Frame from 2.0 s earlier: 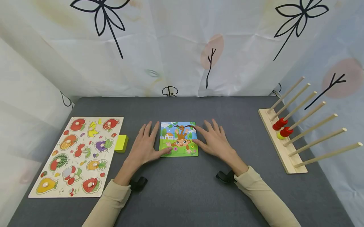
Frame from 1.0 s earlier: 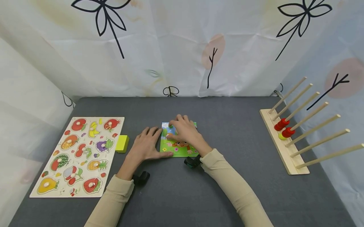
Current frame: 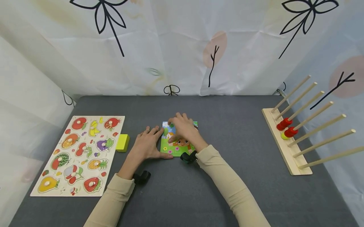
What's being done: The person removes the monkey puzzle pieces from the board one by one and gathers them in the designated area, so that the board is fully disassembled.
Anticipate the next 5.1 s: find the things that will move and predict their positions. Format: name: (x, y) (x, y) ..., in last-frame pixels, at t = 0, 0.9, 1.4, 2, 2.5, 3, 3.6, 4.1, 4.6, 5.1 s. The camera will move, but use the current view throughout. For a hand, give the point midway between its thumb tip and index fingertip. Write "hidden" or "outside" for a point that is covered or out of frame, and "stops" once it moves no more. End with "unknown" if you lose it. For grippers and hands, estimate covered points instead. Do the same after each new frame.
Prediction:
jigsaw corner piece with green tree and sky: (170, 129) (171, 128) (170, 128) (171, 129) (171, 128) (170, 128) (169, 127) (180, 122) (193, 120) (204, 119)
right hand: (166, 133) (167, 133) (167, 133) (165, 133) (165, 133) (166, 130) (166, 127) (177, 122) (190, 120) (202, 119)

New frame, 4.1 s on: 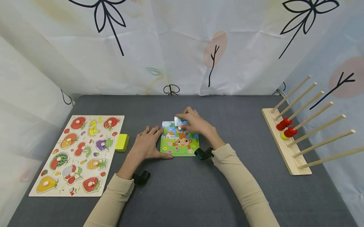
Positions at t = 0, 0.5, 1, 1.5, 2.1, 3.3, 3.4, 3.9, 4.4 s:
jigsaw corner piece with green tree and sky: (180, 122) (193, 120) (203, 119) (206, 119) (206, 119) hidden hidden (205, 119) (205, 119)
right hand: (177, 122) (190, 120) (202, 119) (204, 119) (205, 120) (187, 118) (184, 119) (175, 127) (174, 131)

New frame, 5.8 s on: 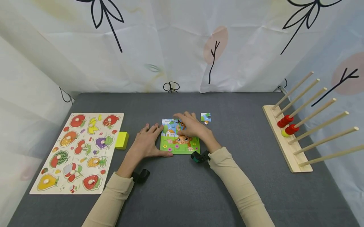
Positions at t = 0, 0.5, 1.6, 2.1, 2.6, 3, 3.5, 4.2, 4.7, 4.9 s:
blue jigsaw edge piece with monkey legs: (179, 125) (179, 125) (179, 125) (179, 126) (179, 126) (178, 126) (179, 125) (196, 120) (211, 118) (216, 118)
right hand: (174, 125) (174, 127) (174, 127) (174, 127) (174, 127) (174, 126) (175, 125) (193, 119) (209, 118) (212, 117)

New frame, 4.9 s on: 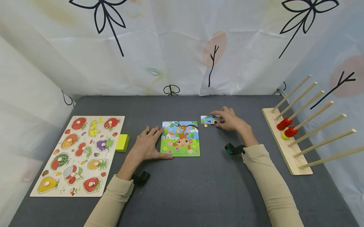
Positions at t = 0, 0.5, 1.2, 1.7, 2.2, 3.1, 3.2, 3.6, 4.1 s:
right hand: (212, 120) (215, 120) (215, 119) (209, 119) (196, 123) (187, 134) stops

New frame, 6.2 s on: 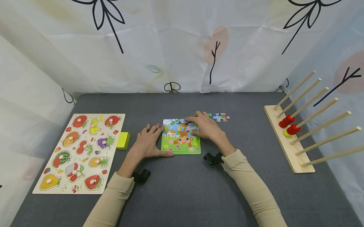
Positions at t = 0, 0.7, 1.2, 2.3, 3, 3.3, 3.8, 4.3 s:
blue jigsaw corner piece with dark branch: (192, 126) (192, 126) (192, 125) (222, 115) (238, 117) (238, 117) (237, 117) hidden
right hand: (187, 127) (189, 126) (188, 125) (219, 114) (235, 115) (234, 116) (233, 116) (218, 114)

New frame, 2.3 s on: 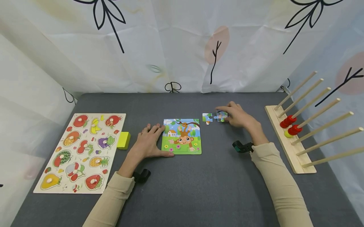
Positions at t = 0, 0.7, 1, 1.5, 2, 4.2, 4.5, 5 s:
blue jigsaw corner piece with dark branch: (222, 115) (238, 117) (239, 117) (238, 117) hidden (238, 117) stops
right hand: (220, 114) (236, 115) (235, 116) (234, 116) (219, 114) (167, 138) stops

